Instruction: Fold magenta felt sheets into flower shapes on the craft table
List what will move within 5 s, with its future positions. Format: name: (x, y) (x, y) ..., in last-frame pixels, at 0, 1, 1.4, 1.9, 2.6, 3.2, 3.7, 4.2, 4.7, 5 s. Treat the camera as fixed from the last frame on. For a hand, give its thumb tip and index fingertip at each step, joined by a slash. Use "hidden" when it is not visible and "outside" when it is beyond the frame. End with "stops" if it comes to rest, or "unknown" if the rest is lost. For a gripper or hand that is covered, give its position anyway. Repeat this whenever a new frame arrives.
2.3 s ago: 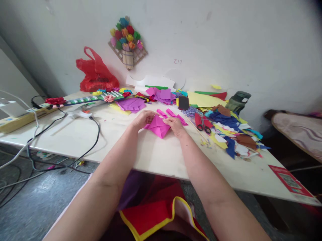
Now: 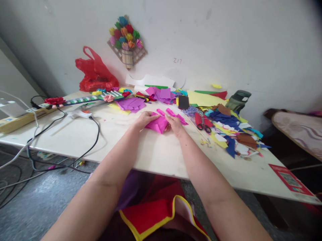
magenta square sheet: (160, 124) (160, 119) (160, 119) (160, 119) (160, 121) (160, 121) (160, 121) (160, 116) stops
left hand: (161, 117)/(157, 120) (160, 120)/(161, 115) (160, 122)/(160, 116) (159, 120)/(158, 106) (159, 120)/(160, 115) (159, 123)/(161, 117) (159, 123)/(160, 119) (158, 119)/(158, 114) stops
right hand: (164, 115)/(165, 123) (164, 117)/(164, 113) (165, 119)/(164, 113) (163, 119)/(163, 118) (164, 119)/(162, 117) (165, 121)/(162, 120) (165, 121)/(161, 119) (163, 120)/(162, 111) (160, 122)/(159, 116) (163, 122)/(158, 118)

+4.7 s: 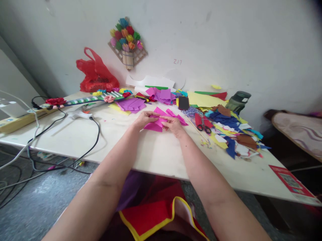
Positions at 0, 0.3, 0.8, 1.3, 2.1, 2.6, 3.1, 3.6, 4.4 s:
left hand: (159, 120)/(159, 116) (159, 119)/(159, 115) (159, 119)/(159, 115) (158, 119)/(159, 114) (159, 120)/(160, 116) (156, 121)/(160, 119) (160, 118)/(158, 123) unknown
right hand: (160, 123)/(159, 117) (163, 123)/(158, 118) (161, 125)/(158, 120) (159, 123)/(158, 121) (162, 120)/(162, 120) (160, 122)/(162, 123) (161, 121)/(163, 122) (162, 121)/(165, 122) (168, 113)/(167, 116)

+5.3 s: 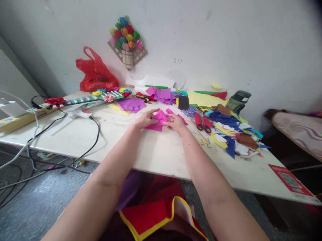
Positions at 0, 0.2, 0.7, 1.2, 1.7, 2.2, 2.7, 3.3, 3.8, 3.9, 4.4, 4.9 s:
left hand: (159, 123)/(160, 109) (159, 124)/(160, 110) (161, 126)/(163, 111) (161, 124)/(160, 113) (162, 122)/(159, 122) (162, 122)/(158, 121) (162, 124)/(159, 123) (161, 124)/(158, 122) (160, 123)/(157, 121) (160, 123)/(157, 121) (161, 123)/(158, 121) (158, 121)/(159, 119)
right hand: (162, 122)/(164, 115) (165, 116)/(164, 115) (161, 122)/(165, 122) (163, 118)/(167, 121) (161, 120)/(164, 122) (161, 121)/(163, 122) unknown

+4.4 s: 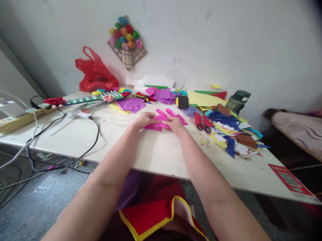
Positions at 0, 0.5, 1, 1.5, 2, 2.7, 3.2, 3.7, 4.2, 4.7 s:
left hand: (161, 123)/(158, 121) (158, 121)/(159, 119) (156, 120)/(159, 118) (155, 118)/(159, 117) (155, 114)/(159, 115) (160, 116)/(156, 121) (161, 121)/(157, 120) stops
right hand: (160, 122)/(163, 123) (162, 121)/(162, 119) (163, 120)/(161, 118) (166, 120)/(161, 120) (162, 119)/(161, 121) (160, 121)/(160, 119) (166, 114)/(161, 117) (166, 121)/(163, 118) (165, 121)/(162, 118) (166, 116)/(163, 119)

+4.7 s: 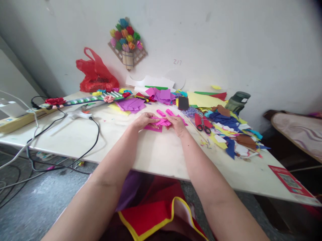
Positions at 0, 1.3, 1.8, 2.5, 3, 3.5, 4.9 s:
right hand: (166, 117)/(163, 120) (162, 121)/(164, 125) (162, 121)/(164, 125) (162, 120)/(164, 124) (161, 120)/(163, 124) (161, 120)/(162, 123) (164, 117)/(165, 121)

